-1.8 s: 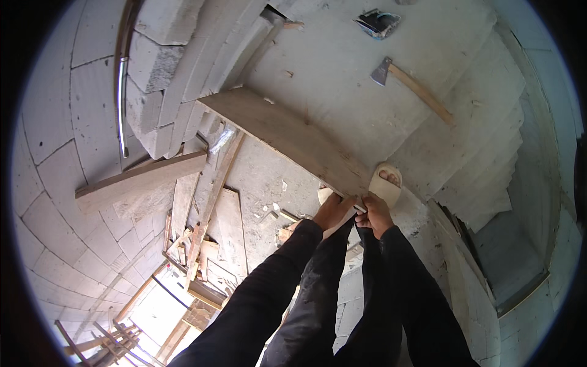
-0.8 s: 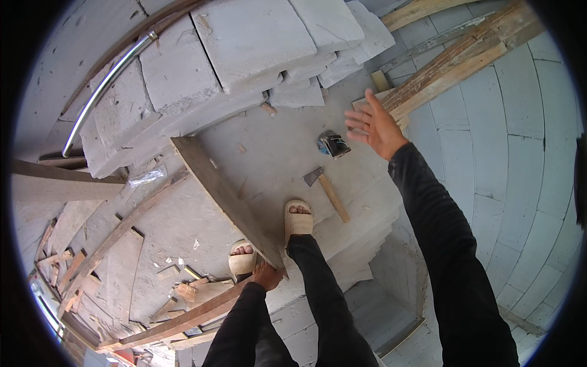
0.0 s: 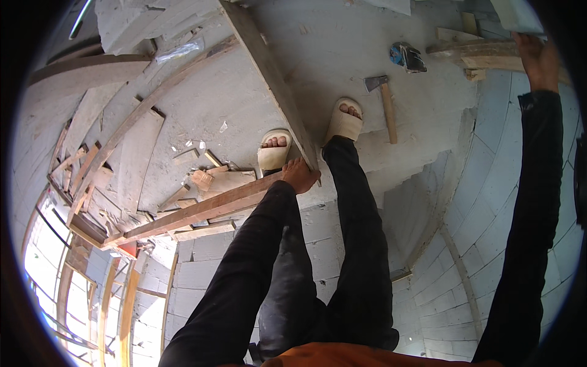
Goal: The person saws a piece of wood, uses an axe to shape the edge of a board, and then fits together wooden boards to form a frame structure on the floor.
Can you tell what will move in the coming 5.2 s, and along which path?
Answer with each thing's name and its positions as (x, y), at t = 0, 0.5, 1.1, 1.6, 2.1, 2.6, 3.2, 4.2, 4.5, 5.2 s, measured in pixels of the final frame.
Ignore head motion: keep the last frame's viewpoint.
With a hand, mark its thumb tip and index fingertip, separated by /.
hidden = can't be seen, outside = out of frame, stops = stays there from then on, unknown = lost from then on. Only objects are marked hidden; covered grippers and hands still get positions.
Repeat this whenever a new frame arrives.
plywood board: (272, 78) (261, 82) (281, 105) (285, 115) (287, 115) (294, 120) (279, 107) (281, 112) (285, 109) (298, 109)
small grey concrete block: (518, 14) (359, 210) (314, 191) (311, 187) (310, 193) (307, 187) (306, 199) stops
long reddish wooden beam: (202, 210) (221, 204) (246, 197) (248, 201) (250, 200) (256, 198) (252, 204) (249, 208) stops
left hand: (318, 172)/(305, 162) (306, 169)/(301, 160) (299, 158)/(290, 155) (300, 161)/(293, 159) (303, 162)/(297, 154) (305, 162)/(295, 156) (299, 182)/(290, 164) (303, 149)/(293, 140) (304, 153)/(298, 149) (305, 146)/(300, 141)

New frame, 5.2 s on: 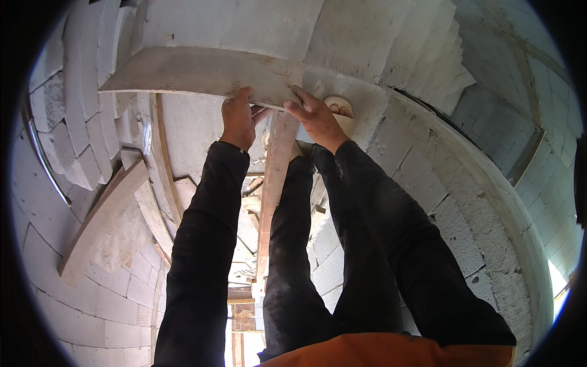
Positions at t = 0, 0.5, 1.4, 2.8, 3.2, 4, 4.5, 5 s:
plywood board: (202, 72) (203, 72) (224, 80) (206, 73) (205, 75) (203, 87) (206, 84) (206, 81)
small grey concrete block: (305, 134) (314, 127) (329, 116) (336, 118) stops
left hand: (250, 84)/(255, 85) (253, 89)/(258, 89) (252, 95)/(252, 96) (252, 95)/(253, 96) (252, 108)/(247, 109) (193, 106)/(205, 92) stops
right hand: (286, 103)/(293, 89) (280, 123)/(290, 95) (317, 121)/(324, 110) (303, 104)/(301, 115) (297, 101)/(300, 113) (298, 105)/(302, 115) (303, 106)/(302, 112) (304, 113)/(303, 107)

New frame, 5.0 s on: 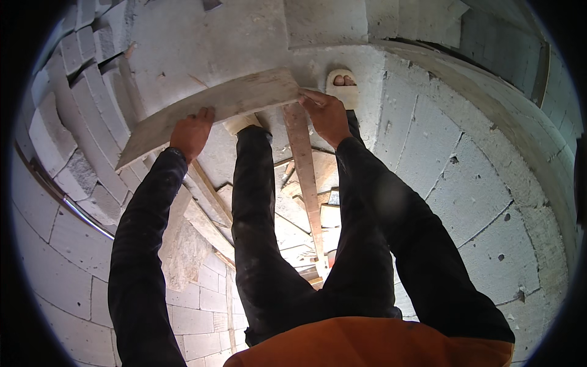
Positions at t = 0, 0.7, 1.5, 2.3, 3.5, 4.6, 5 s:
left hand: (204, 125)/(209, 111) (204, 124)/(208, 112) (203, 124)/(206, 115) (207, 123)/(207, 118) (237, 128)/(242, 107) (211, 111)/(216, 110) (254, 118)/(262, 117)
right hand: (301, 98)/(300, 92) (285, 124)/(307, 89) (288, 124)/(310, 95) (289, 122)/(297, 93) (295, 121)/(301, 95) (293, 123)/(301, 96) (288, 124)/(297, 97)

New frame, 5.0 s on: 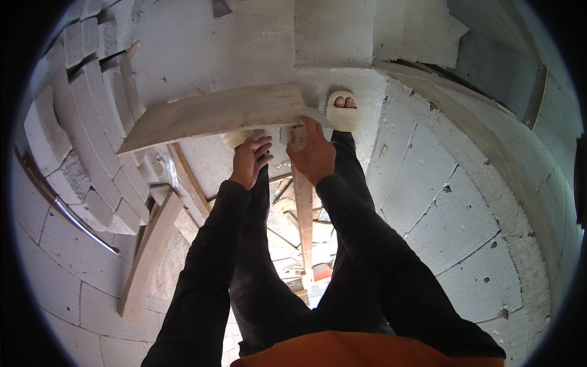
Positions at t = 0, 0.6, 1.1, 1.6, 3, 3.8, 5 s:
blue and black nail pouch: hidden hidden hidden hidden outside (370, 97) (382, 105)
small wooden wedge: (134, 49) (134, 49) (134, 49) (134, 49) (134, 49) (135, 43) (293, 72)
left hand: (255, 134)/(262, 133) (286, 141)/(283, 119) (260, 141)/(257, 121) (218, 126)/(232, 108) (230, 128)/(232, 113) (139, 55)/(127, 51) (282, 82)/(283, 62)
right hand: (291, 145)/(302, 118) (286, 146)/(295, 118) (287, 145)/(299, 116) (288, 146)/(300, 112) outside (377, 117)/(377, 108) (298, 64)/(290, 56)

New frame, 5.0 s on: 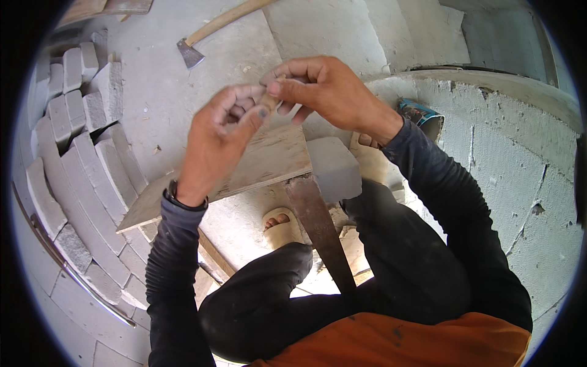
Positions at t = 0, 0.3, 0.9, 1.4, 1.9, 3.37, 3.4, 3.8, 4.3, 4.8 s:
plywood board: (231, 172) (222, 167) (219, 176) (224, 178) (220, 187) stops
small wooden wedge: (269, 99) (304, 106) (289, 106) (289, 115) (289, 125) (289, 125) (289, 125) (289, 125) (293, 128) (289, 120)
left hand: (263, 121)/(258, 91) (228, 195)/(235, 166) (220, 198)/(226, 175) (235, 205)/(240, 178) (238, 200)/(240, 179) (270, 191)/(268, 167) (270, 191)/(268, 167) (270, 195)/(269, 170) (263, 199)/(265, 170) (261, 199)/(265, 172)
right hand: (272, 85)/(266, 81) (306, 96)/(306, 95) (290, 115)/(291, 110) (296, 116)/(296, 108) (331, 151)/(310, 136) (311, 196)/(298, 134) (311, 195)/(298, 134) (317, 193)/(300, 140) (303, 124)/(294, 119) (296, 124)/(294, 116)

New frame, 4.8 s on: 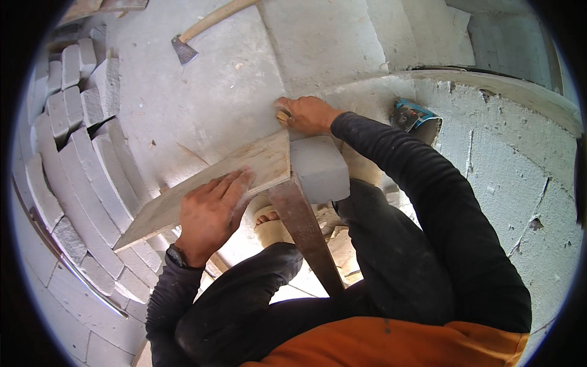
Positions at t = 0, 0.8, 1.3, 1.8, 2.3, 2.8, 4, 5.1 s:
plywood board: (209, 179) (210, 181) (196, 193) (202, 187) (198, 193) (187, 199) (173, 201) (195, 190)
small wooden wedge: (283, 117) (287, 120) (278, 124) (309, 101) (304, 66) stops
left hand: (246, 198)/(249, 171) (255, 192)/(252, 169) (253, 190)/(247, 176) (255, 189)/(247, 173) (256, 187)/(245, 177) (251, 177)/(243, 165) (227, 184)/(230, 173) (213, 192)/(216, 184)
right hand: (289, 121)/(287, 113) (289, 113)/(291, 102) (302, 132)/(289, 122) (317, 103)/(306, 93) (295, 157)/(295, 154) (289, 157)/(297, 155) (306, 152)/(305, 147) (295, 172)/(286, 157)

